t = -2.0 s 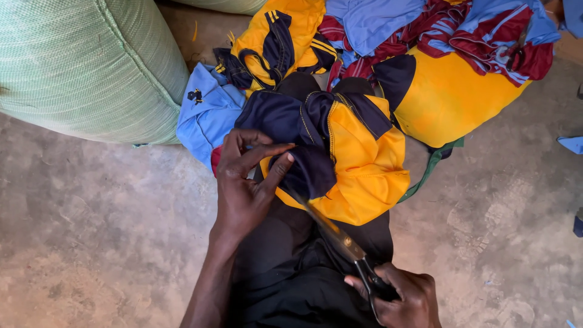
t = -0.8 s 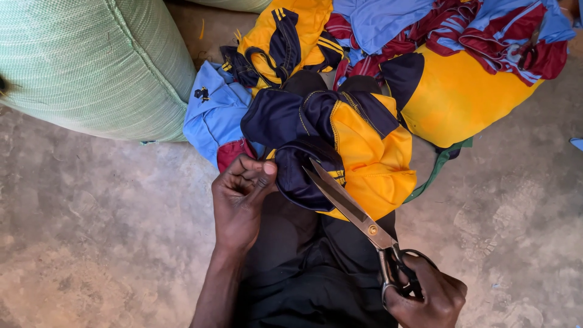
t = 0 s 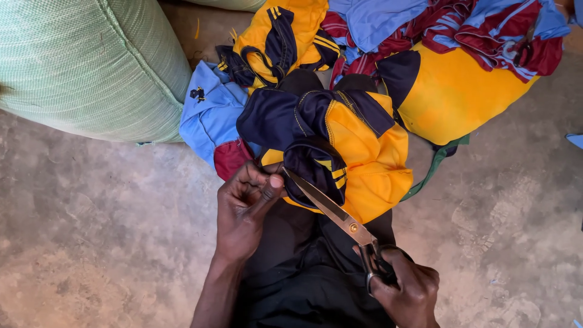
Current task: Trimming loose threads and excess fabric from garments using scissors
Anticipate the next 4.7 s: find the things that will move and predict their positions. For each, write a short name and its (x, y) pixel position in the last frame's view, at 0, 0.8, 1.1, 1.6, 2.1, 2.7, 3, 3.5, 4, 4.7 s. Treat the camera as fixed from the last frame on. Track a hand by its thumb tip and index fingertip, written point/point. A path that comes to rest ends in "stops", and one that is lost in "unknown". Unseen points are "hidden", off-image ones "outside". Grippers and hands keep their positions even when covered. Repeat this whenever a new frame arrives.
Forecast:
large metal scissors with black handles: (353, 228) (428, 122) (526, 100) hidden hidden (497, 212) (553, 163) (475, 165) (374, 223) (362, 238)
yellow and navy shirt: (330, 150) (340, 150) (360, 147) (450, 202) (448, 219) (388, 204) (340, 152) (326, 141) (318, 147) (318, 143)
left hand: (280, 180)/(271, 188) (329, 153)/(299, 95) (345, 207)/(338, 187) (344, 272)/(352, 258) (394, 291)/(394, 272) (296, 101)/(286, 101) outside (271, 191)/(243, 173) (265, 191)/(263, 183) (287, 201)/(270, 214)
right hand: (359, 251)/(382, 264) (403, 153)/(412, 164) (446, 144)/(468, 147) outside outside (440, 249)/(485, 254) (485, 209)/(508, 211) (429, 196)/(440, 214) (363, 262)/(384, 265) (391, 284)/(398, 260)

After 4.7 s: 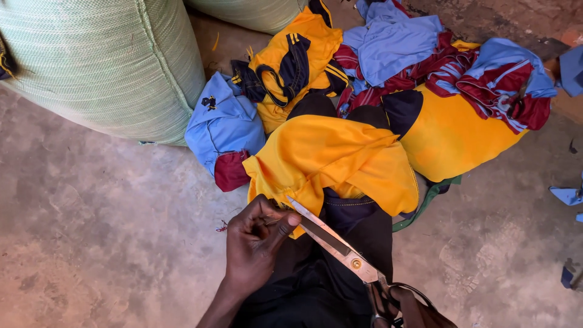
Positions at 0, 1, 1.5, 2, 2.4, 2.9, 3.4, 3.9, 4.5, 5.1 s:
large metal scissors with black handles: (356, 263) (366, 262) (376, 254) (357, 258) (353, 256) (354, 255) (353, 222) (383, 126) (379, 174) (379, 162)
yellow and navy shirt: (332, 166) (330, 170) (332, 165) (333, 165) (328, 164) (333, 163) (341, 165) (346, 131) (345, 147) (350, 144)
left hand: (296, 217)/(278, 227) (269, 207)/(276, 192) (273, 186)/(291, 151) (282, 186)/(264, 145) (305, 210)/(285, 148) (317, 207)/(294, 148) (333, 189)/(314, 118) (357, 66)/outside (355, 104)/(352, 56) (368, 115)/(355, 51)
right hand: (382, 313)/(390, 289) (351, 291)/(384, 299) (366, 278)/(390, 292) (360, 281)/(380, 289) (346, 290)/(373, 294) (342, 292)/(370, 303) (336, 265)/(366, 274) (357, 170)/(389, 192) (357, 213)/(386, 229) (356, 200)/(384, 215)

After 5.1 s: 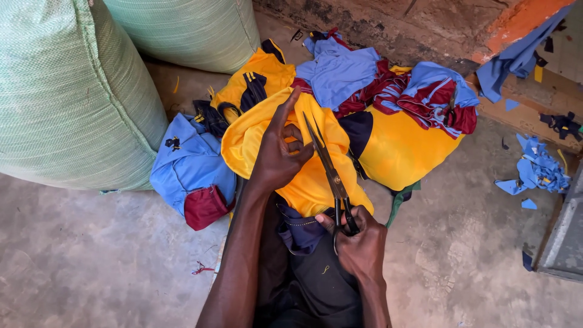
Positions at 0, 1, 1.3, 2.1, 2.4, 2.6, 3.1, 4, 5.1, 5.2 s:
yellow and navy shirt: (305, 169) (303, 170) (306, 173) (307, 173) (307, 175) (308, 178) (303, 178) (312, 180) (323, 176) (325, 178)
left hand: (317, 142)/(297, 90) (309, 134)/(296, 95) (311, 141)/(291, 89) (314, 140)/(300, 93) (318, 151)/(298, 93) (318, 147)/(307, 99) (303, 134)/(289, 98) (319, 164)/(298, 99) (315, 153)/(297, 96) (326, 157)/(310, 97)
right hand: (320, 219)/(346, 228) (323, 217)/(354, 232) (325, 218)/(355, 233) (328, 214)/(358, 229) (326, 213)/(357, 230) (328, 213)/(358, 231) (324, 221)/(352, 235) (324, 220)/(350, 228) (329, 218)/(353, 226) (333, 213)/(355, 223)

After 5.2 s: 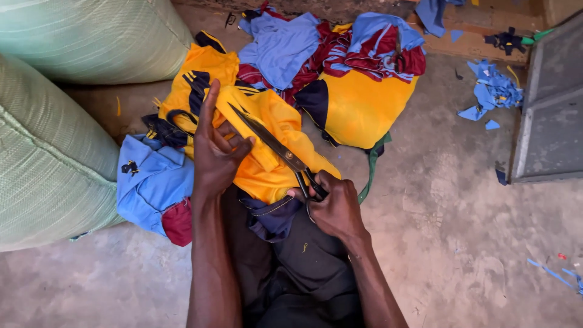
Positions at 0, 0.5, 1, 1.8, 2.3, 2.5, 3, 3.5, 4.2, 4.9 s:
large metal scissors with black handles: (289, 156) (290, 157) (285, 159) (287, 163) (290, 161) (306, 158) (360, 147) (295, 182) (303, 168) (303, 186)
left hand: (264, 139)/(224, 82) (254, 140)/(221, 89) (246, 135)/(197, 82) (251, 148)/(207, 88) (240, 135)/(205, 88) (228, 129)/(200, 91) (223, 123)/(207, 100) (235, 125)/(215, 96) (243, 132)/(219, 96) (239, 130)/(216, 94)
right hand: (291, 191)/(315, 195) (290, 196)/(315, 200) (286, 199)/(312, 202) (287, 205)/(315, 203) (294, 210)/(317, 203) (301, 202)/(322, 202) (347, 178)/(342, 197) (296, 227)/(331, 225) (302, 216)/(328, 212) (305, 226)/(340, 228)

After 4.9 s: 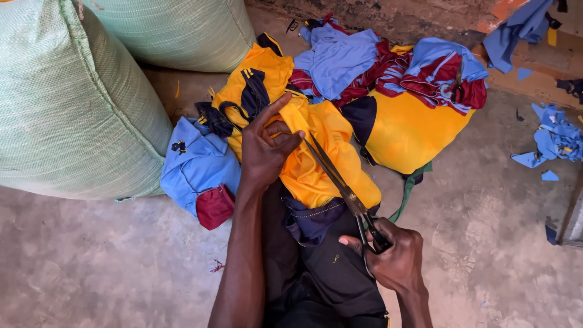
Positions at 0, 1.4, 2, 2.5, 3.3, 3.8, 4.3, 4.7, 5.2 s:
large metal scissors with black handles: (351, 198) (355, 180) (355, 182) (362, 179) (451, 125) (500, 91) (411, 96) (402, 133) (396, 155)
yellow and navy shirt: (316, 171) (319, 171) (320, 173) (323, 170) (332, 153) (358, 165) (309, 140) (315, 141) (305, 143)
left hand: (304, 131)/(290, 94) (316, 133)/(306, 106) (317, 139)/(311, 106) (321, 139)/(309, 103) (300, 126)/(302, 76) (331, 140)/(330, 135) (233, 76)/(238, 83) (267, 82)/(255, 83) (248, 132)/(228, 119)
right hand: (345, 237)/(381, 248) (341, 219)/(371, 218) (342, 222)/(379, 227) (351, 215)/(390, 233) (411, 153)/(427, 166) (426, 138)/(445, 150) (376, 140)/(389, 152) (387, 164)/(398, 176) (376, 181)/(381, 186)

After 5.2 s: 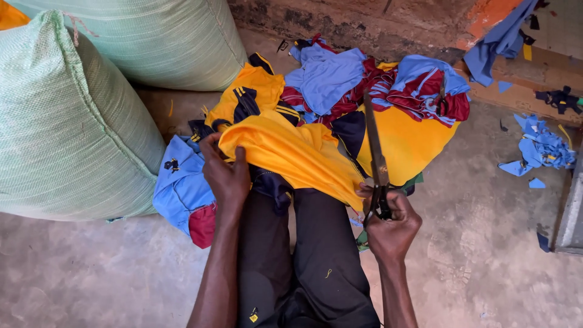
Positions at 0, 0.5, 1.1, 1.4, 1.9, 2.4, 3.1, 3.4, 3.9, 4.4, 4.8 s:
large metal scissors with black handles: (380, 169) (354, 171) (371, 232) (368, 233) (377, 202) (367, 203) (399, 151) (340, 157) (343, 149) (290, 137) (394, 107)
yellow and navy shirt: (293, 159) (291, 158) (297, 158) (300, 160) (305, 168) (310, 179) (297, 194) (292, 192) (293, 190) (303, 197) (300, 183)
left hand: (238, 150)/(219, 138) (318, 183)/(303, 183) (310, 181)/(300, 174) (312, 183)/(302, 176) (351, 240)/(344, 231) (307, 143)/(286, 125) (337, 224)/(341, 182) (259, 159)/(250, 134) (265, 185)/(257, 170) (305, 201)/(297, 196) (236, 177)/(236, 169)
right hand: (362, 194)/(367, 199) (335, 202)/(346, 204) (367, 270)/(389, 276) (364, 270)/(389, 279) (361, 241)/(371, 244) (357, 245)/(366, 251) (375, 194)/(387, 192) (337, 197)/(352, 196) (340, 187)/(356, 190) (309, 174)/(317, 160) (371, 145)/(390, 153)

